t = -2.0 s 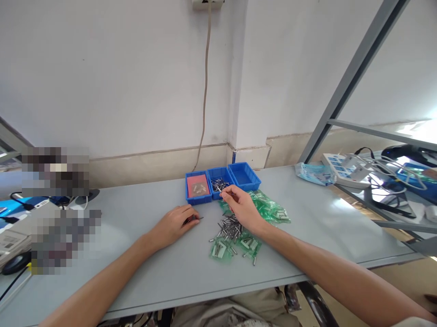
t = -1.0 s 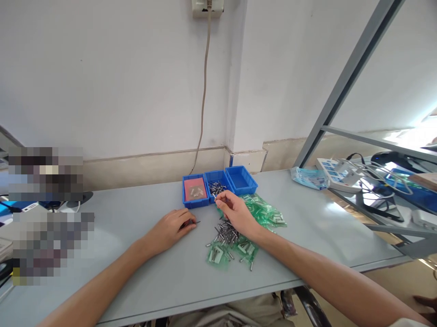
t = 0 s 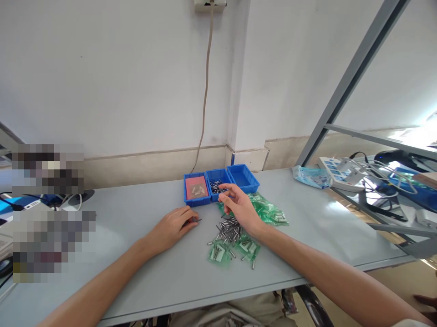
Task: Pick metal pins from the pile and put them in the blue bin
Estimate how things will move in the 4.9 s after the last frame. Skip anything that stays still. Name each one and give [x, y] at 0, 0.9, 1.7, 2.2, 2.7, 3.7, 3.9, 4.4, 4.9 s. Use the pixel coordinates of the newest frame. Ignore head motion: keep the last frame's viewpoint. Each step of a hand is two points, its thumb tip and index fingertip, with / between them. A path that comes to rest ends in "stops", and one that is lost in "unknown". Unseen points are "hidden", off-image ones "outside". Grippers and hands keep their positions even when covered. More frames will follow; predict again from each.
small silver metal pin: hidden hidden [204, 219] [203, 219] [203, 220] [209, 216] [210, 216] [213, 216] [213, 205]
right hand: [220, 194]/[219, 188] [216, 213]/[213, 211] [211, 221]/[206, 222] [210, 225]/[202, 223] [211, 226]/[204, 226] [214, 216]/[210, 216] [214, 216]/[211, 216] [216, 216]/[218, 218] [216, 199]/[216, 205]

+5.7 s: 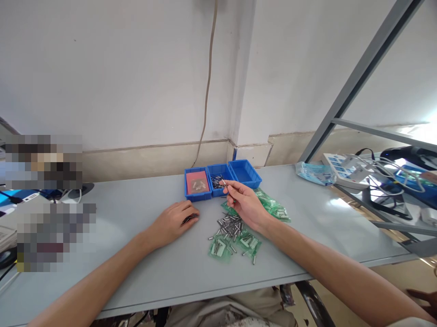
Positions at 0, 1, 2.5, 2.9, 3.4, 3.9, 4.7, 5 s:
right hand: [227, 186]/[223, 184] [219, 195]/[225, 195] [225, 186]/[222, 189] [217, 199]/[218, 201] [212, 227]/[216, 228] [215, 220]/[218, 220] [216, 213]/[217, 216] [218, 206]/[216, 210]

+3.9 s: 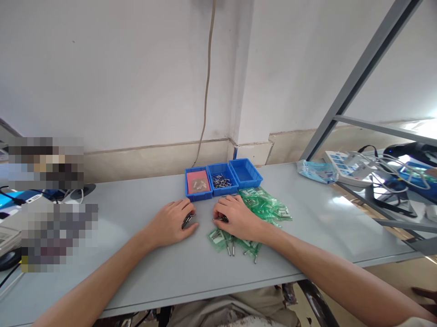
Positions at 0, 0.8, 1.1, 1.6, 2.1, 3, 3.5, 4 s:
small silver metal pin: hidden [213, 213] [214, 208] [220, 191] [222, 186] [219, 190] stops
right hand: [216, 219]/[219, 220] [217, 212]/[218, 216] [219, 206]/[217, 210] [222, 190]/[222, 192] [225, 188]/[222, 188] [221, 194]/[221, 192] [221, 195]/[222, 191] [223, 191]/[222, 191]

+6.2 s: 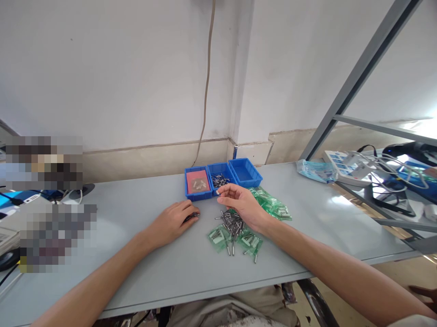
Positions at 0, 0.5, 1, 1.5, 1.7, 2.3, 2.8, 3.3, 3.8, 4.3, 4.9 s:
right hand: [219, 199]/[219, 193] [221, 193]/[218, 192] [219, 196]/[216, 197] [219, 196]/[216, 198] [220, 195]/[216, 197] [220, 194]/[216, 196] [225, 186]/[228, 197] [224, 188]/[223, 186] [216, 204]/[214, 207] [210, 225]/[203, 222] [210, 228]/[202, 224]

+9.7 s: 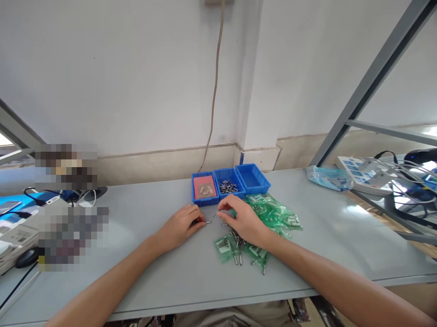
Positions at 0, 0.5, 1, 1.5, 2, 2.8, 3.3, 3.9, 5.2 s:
small silver metal pin: [215, 216] [231, 196] stops
left hand: [205, 221]/[203, 223] [207, 229]/[202, 220] [204, 221]/[203, 221] [203, 224]/[203, 221] [198, 221]/[195, 221] [204, 221]/[202, 219] [202, 219]/[206, 218] [200, 217]/[207, 217] [197, 215]/[204, 219]
right hand: [220, 210]/[220, 211] [228, 197]/[232, 196] [228, 197]/[231, 194] stops

